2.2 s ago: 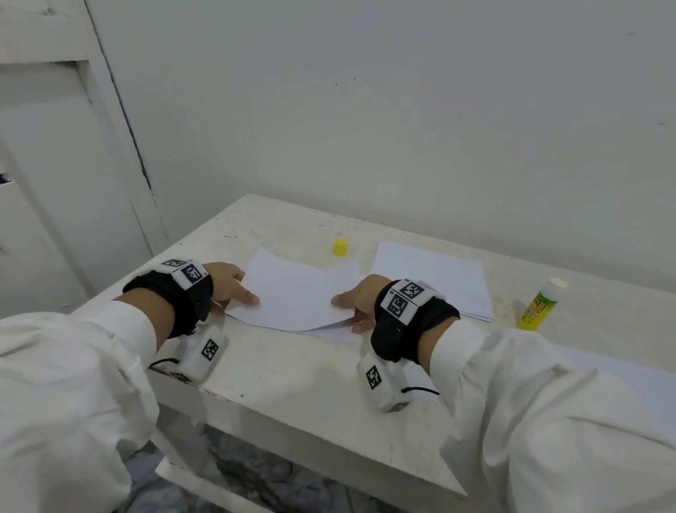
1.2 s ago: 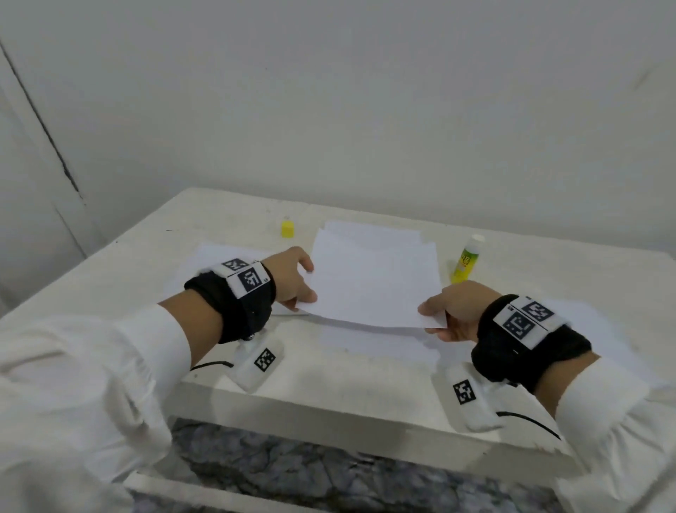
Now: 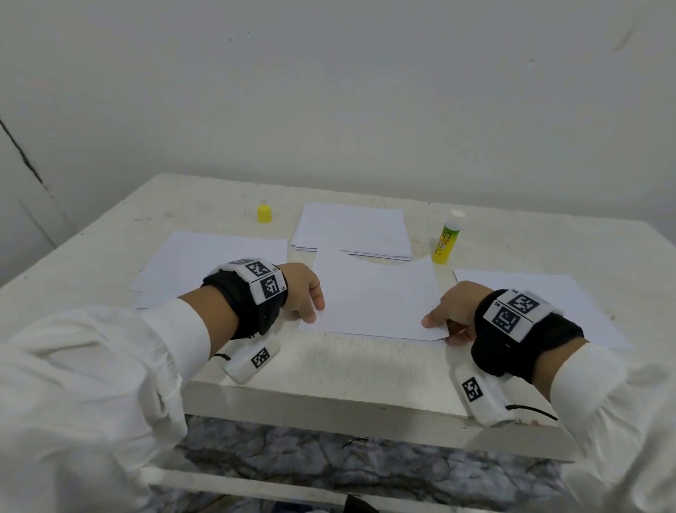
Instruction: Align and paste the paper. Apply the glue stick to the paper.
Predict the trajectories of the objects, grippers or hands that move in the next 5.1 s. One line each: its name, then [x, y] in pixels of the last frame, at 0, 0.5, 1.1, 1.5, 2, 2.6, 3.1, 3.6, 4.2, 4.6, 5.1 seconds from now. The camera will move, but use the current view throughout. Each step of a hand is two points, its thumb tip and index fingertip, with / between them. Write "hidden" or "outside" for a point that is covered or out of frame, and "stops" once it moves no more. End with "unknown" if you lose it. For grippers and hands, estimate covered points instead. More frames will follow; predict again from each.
white paper sheet: [375, 297] [374, 297] [374, 297] [375, 298] [348, 299] [372, 304] [397, 308] [372, 303] [363, 268] [352, 230] [353, 230]
left hand: [314, 319]/[320, 309] [312, 318]/[319, 308] [313, 319]/[319, 308] [313, 319]/[321, 308] [314, 321]/[328, 271] [321, 324]/[326, 264] [386, 340]/[377, 264] [328, 327]/[320, 271] [307, 259]/[321, 245] [311, 226]/[311, 203] [333, 235]/[318, 229]
right hand: [427, 330]/[438, 321] [434, 324]/[448, 323] [435, 328]/[449, 324] [433, 332]/[448, 320] [356, 330]/[380, 308] [423, 334]/[425, 269] [418, 340]/[420, 268] [432, 336]/[426, 271] [407, 285]/[410, 280] [396, 231]/[397, 231] [386, 244]/[392, 236]

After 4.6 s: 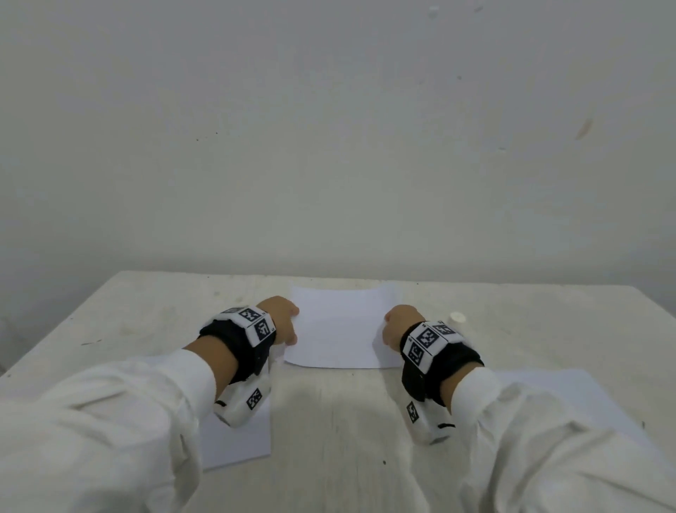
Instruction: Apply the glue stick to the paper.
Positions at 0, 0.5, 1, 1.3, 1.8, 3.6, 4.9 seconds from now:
white paper sheet: [565, 400] [565, 400] [565, 400] [565, 400] [565, 400] [577, 439] [318, 499]
yellow glue stick: [456, 319] [456, 319] [456, 319] [456, 319] [456, 319] [456, 319] [420, 319]
left hand: [294, 334]/[293, 303] [320, 343]/[302, 336] [508, 441]/[469, 396] [527, 439]/[475, 383] [525, 437]/[471, 366] [486, 441]/[476, 403] [308, 495]/[312, 420]
right hand: [390, 331]/[389, 326] [382, 353]/[386, 337] [595, 482]/[611, 448] [578, 471]/[610, 458] [571, 470]/[608, 471] [624, 484]/[612, 466] [415, 335]/[426, 317]

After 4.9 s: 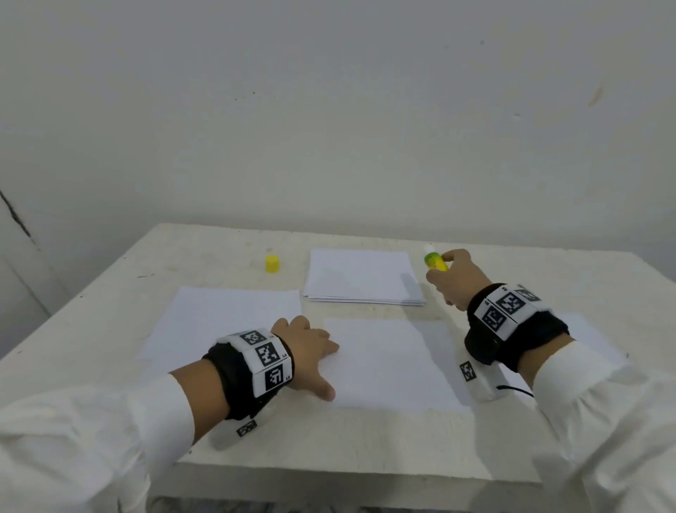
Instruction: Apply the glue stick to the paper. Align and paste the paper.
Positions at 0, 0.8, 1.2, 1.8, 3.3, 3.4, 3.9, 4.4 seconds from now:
yellow glue stick: [435, 261] [348, 296] [429, 301] [415, 276] [359, 364] [379, 363] [466, 364] [451, 305]
left hand: [339, 390]/[340, 340] [337, 393]/[337, 342] [337, 394]/[334, 335] [333, 394]/[331, 323] [330, 407]/[327, 318] stops
right hand: [432, 272]/[440, 259] [334, 295]/[357, 300] [416, 298]/[439, 306] [403, 282]/[417, 292] [345, 368]/[369, 372] [364, 368]/[384, 373] [452, 368]/[464, 371] [437, 307]/[457, 313]

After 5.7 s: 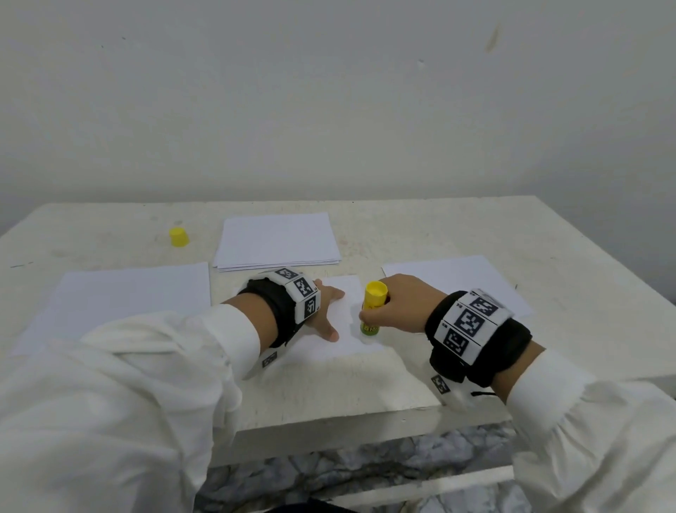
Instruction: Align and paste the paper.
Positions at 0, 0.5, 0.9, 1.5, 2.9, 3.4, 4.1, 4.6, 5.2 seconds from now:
white paper sheet: [121, 299] [121, 299] [121, 299] [121, 299] [121, 299] [123, 307] [110, 309] [97, 295] [100, 284]
yellow glue stick: [373, 308] [393, 241] [392, 228] [368, 235] stops
left hand: [336, 336]/[340, 285] [344, 343]/[334, 298] [315, 338]/[325, 287] [310, 329]/[320, 295] [86, 334]/[79, 297] [87, 338]/[69, 282] [84, 315]/[65, 253] [43, 279]/[1, 287] [48, 310]/[32, 319]
right hand: [362, 315]/[383, 314] [399, 232]/[409, 255] [380, 241]/[384, 237] [361, 251]/[371, 243] [173, 306]/[202, 277] [183, 298]/[184, 292] [158, 322]/[167, 314] [164, 302]/[162, 301] [163, 293]/[169, 293]

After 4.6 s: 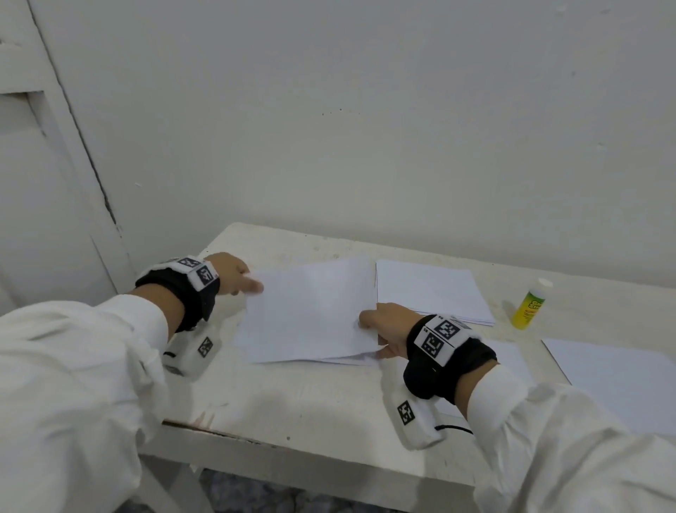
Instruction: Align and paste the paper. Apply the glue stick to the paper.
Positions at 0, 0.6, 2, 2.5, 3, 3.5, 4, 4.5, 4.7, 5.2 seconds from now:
white paper sheet: [308, 311] [305, 302] [472, 365] [472, 373] [471, 373] [474, 375] [476, 376] [474, 376] [468, 376] [416, 368]
left hand: [261, 287]/[238, 288] [257, 313]/[248, 318] [404, 386]/[411, 371] [403, 391]/[410, 378] [404, 391]/[409, 378] [405, 388]/[408, 371] [403, 390]/[409, 373] [402, 390]/[407, 373] [403, 387]/[409, 349] [400, 390]/[396, 327]
right hand: [358, 330]/[357, 328] [350, 321]/[349, 320] [527, 407]/[545, 413] [535, 415]/[543, 413] [534, 414]/[542, 410] [538, 411]/[550, 408] [541, 414]/[548, 406] [541, 416]/[553, 408] [536, 417]/[544, 378] [412, 398]/[415, 329]

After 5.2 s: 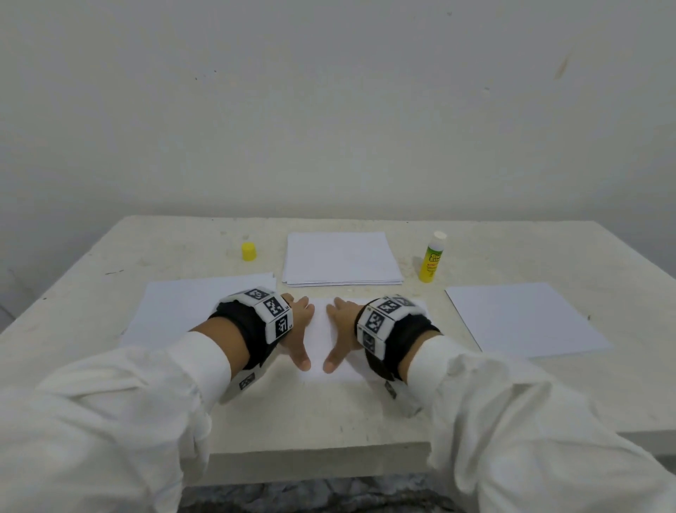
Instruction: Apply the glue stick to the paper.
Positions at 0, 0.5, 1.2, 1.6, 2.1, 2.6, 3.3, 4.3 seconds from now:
white paper sheet: [322, 341] [379, 341] [368, 339] [365, 336] [348, 279] [337, 261] stops
left hand: [310, 365]/[307, 302] [360, 371]/[338, 306] [336, 378]/[312, 300] [324, 353]/[323, 279] [295, 282]/[304, 267] [299, 265]/[300, 251] [460, 320]/[441, 296] [489, 324]/[471, 313]
right hand: [320, 371]/[327, 300] [410, 367]/[410, 297] [421, 365]/[416, 301] [429, 368]/[412, 300] [399, 291]/[394, 277] [380, 266]/[382, 262] [520, 336]/[546, 309] [516, 345]/[540, 336]

